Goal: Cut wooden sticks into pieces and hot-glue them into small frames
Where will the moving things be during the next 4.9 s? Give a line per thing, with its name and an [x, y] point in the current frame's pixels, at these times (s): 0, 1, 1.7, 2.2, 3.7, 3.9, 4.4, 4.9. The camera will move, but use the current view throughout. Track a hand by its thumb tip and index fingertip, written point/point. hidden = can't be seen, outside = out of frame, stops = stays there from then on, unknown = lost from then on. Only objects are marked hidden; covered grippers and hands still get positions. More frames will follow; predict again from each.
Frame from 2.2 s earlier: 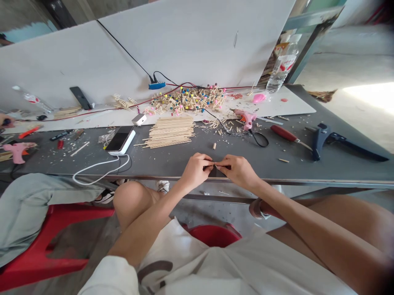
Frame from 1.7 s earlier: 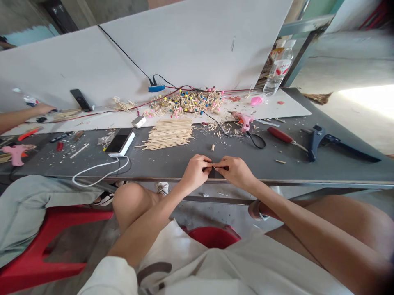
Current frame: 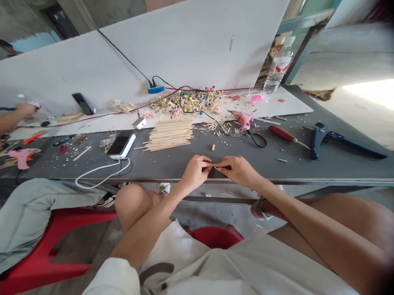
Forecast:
left hand: [210, 167]/[216, 167] [209, 167]/[217, 166] [209, 168]/[217, 166] [209, 168]/[217, 166] [217, 162]/[214, 167] stops
right hand: [220, 168]/[212, 167] [220, 167]/[212, 166] [220, 168]/[212, 167] [219, 168]/[212, 167] [219, 159]/[217, 164] [217, 160]/[217, 163] [218, 160]/[217, 164] [221, 160]/[219, 159]

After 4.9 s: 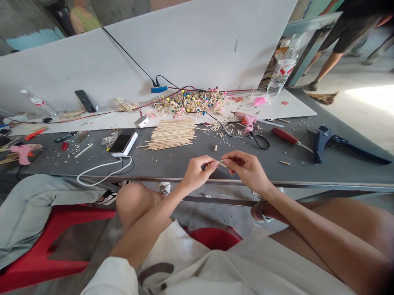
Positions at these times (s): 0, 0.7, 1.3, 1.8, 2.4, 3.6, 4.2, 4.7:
left hand: [219, 162]/[220, 168] [218, 163]/[217, 169] [216, 160]/[215, 168] [203, 149]/[205, 156] [209, 165]/[212, 160] [211, 164]/[215, 162] [200, 148]/[203, 148] [173, 128]/[176, 127]
right hand: [224, 161]/[222, 160] [221, 165]/[219, 166] [221, 165]/[222, 170] [223, 163]/[225, 167] [222, 168]/[223, 167] [224, 165]/[221, 163] [239, 154]/[236, 153] [269, 133]/[266, 131]

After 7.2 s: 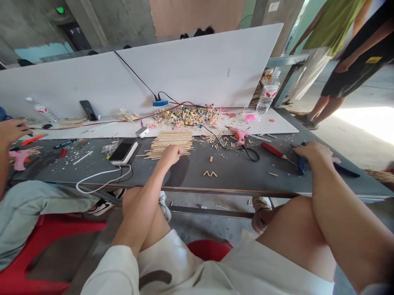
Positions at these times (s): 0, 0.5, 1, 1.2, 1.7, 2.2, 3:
short block of wooden sticks: [211, 159] [211, 159] [211, 159] [211, 159] [207, 157] [202, 155] hidden
left hand: [176, 155]/[180, 158] [177, 156]/[182, 158] [184, 154]/[189, 153] [204, 158]/[208, 153] [205, 161]/[212, 158] [202, 161]/[205, 152] [211, 158]/[211, 158]

